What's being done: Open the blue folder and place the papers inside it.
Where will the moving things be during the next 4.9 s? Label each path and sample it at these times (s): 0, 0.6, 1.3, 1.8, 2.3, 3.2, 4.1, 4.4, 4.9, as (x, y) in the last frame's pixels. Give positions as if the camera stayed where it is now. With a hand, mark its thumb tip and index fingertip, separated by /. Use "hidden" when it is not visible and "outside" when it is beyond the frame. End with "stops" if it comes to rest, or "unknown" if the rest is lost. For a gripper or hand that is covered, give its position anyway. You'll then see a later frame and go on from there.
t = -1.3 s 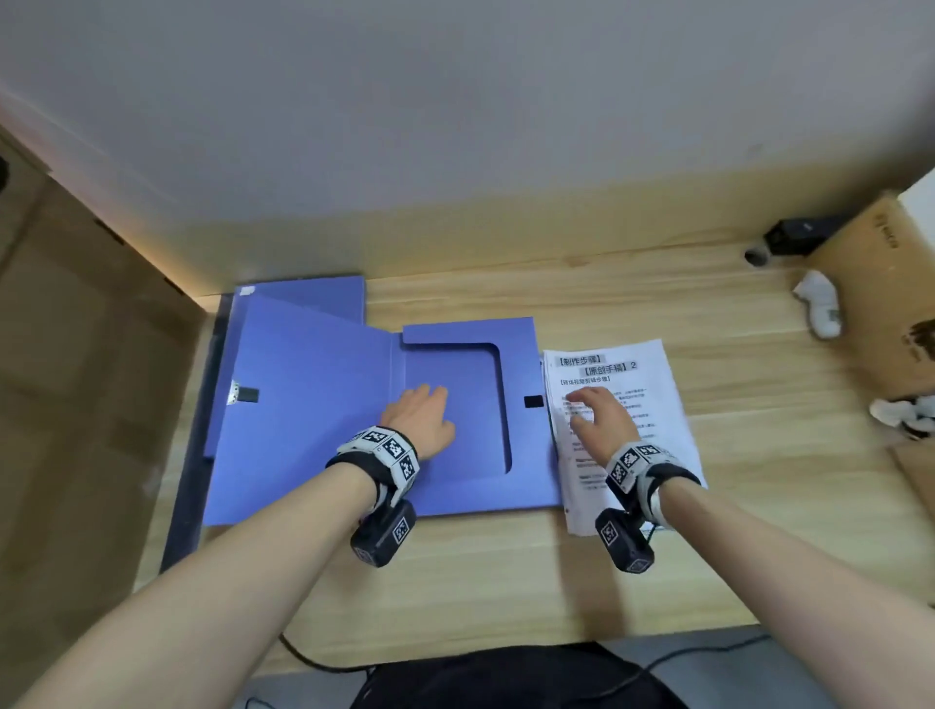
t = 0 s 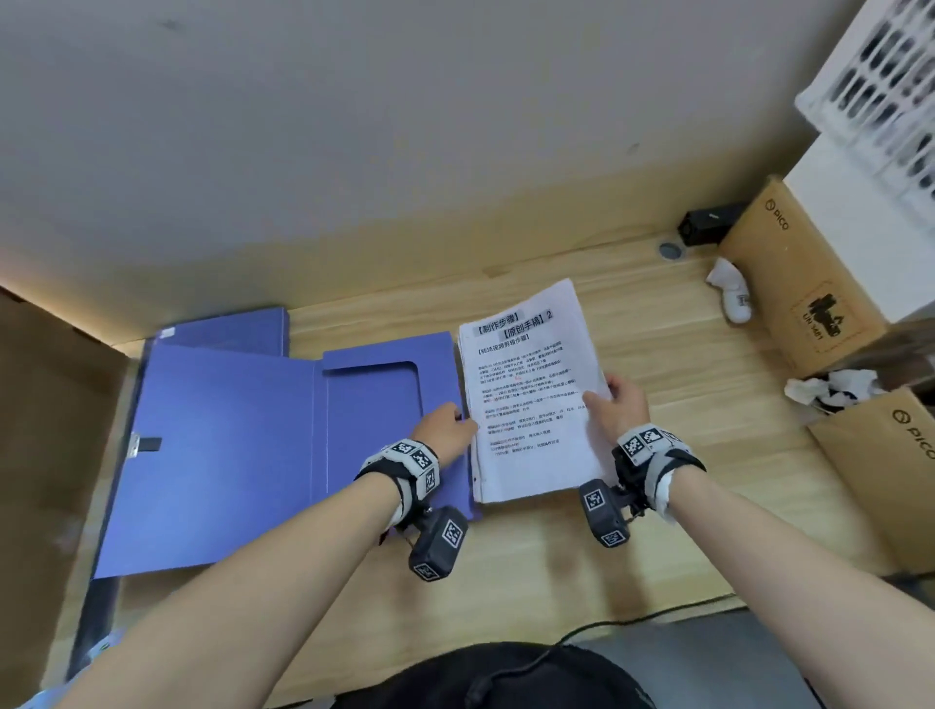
blue box folder: (299, 446) (299, 446) (341, 445) (291, 459) (302, 447) (299, 444) (304, 448) stops
stack of printed papers: (533, 395) (400, 400) (237, 453) (304, 442) (363, 430) (367, 429) (381, 430) stops
left hand: (474, 423)/(466, 432) (354, 428)/(359, 418) (177, 476)/(195, 469) (257, 471)/(266, 467) (328, 467)/(330, 469) (321, 456)/(330, 432) (356, 468)/(356, 446) (289, 457)/(273, 438) (176, 479)/(137, 469)
right hand: (588, 399)/(588, 389) (455, 402)/(454, 386) (426, 445)/(430, 404) (427, 442)/(429, 401) (422, 446)/(418, 427) (412, 475)/(419, 409) (418, 449)/(430, 403) (422, 445)/(430, 399) (421, 467)/(430, 423)

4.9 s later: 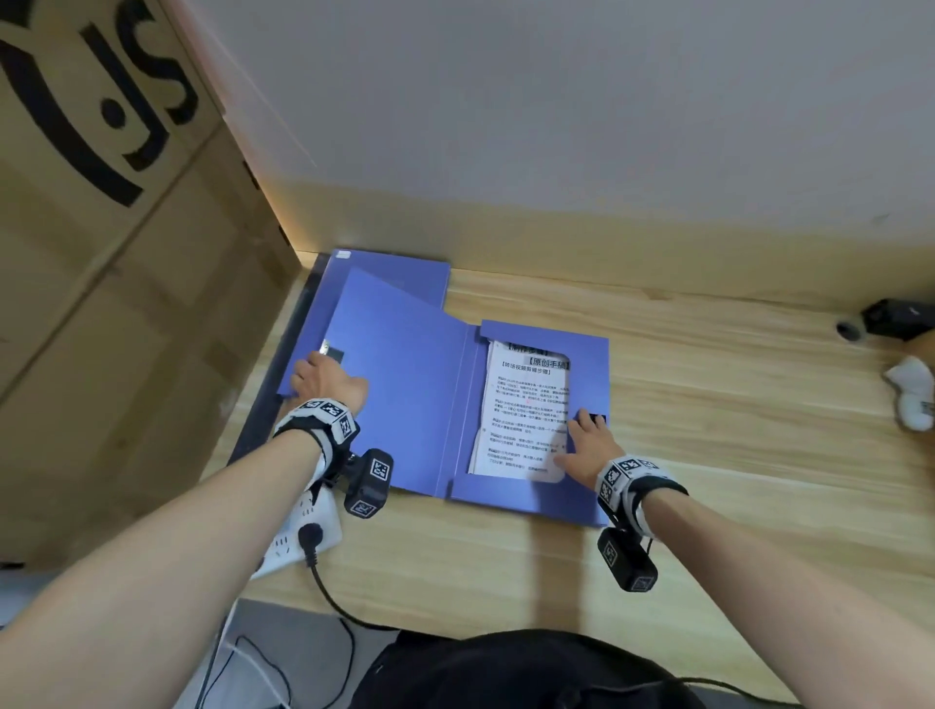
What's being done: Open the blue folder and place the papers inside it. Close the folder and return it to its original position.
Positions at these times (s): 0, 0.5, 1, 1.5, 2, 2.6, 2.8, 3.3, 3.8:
blue box folder: (453, 402) (500, 411) (543, 402) (546, 417) (547, 417) (470, 352) (416, 332) (378, 319) (376, 325)
left hand: (350, 389)/(317, 368) (447, 372)/(462, 352) (573, 414)/(552, 397) (491, 435)/(482, 423) (499, 412)/(478, 411) (406, 348)/(400, 333) (349, 327)/(358, 321) (305, 314)/(314, 320) (307, 310)/(315, 310)
right hand: (558, 458)/(569, 418) (563, 443)/(569, 436) (591, 366)/(601, 388) (614, 428)/(618, 437) (615, 424)/(614, 431) (533, 355)/(539, 384) (475, 326)/(488, 352) (416, 327)/(429, 341) (415, 328)/(430, 333)

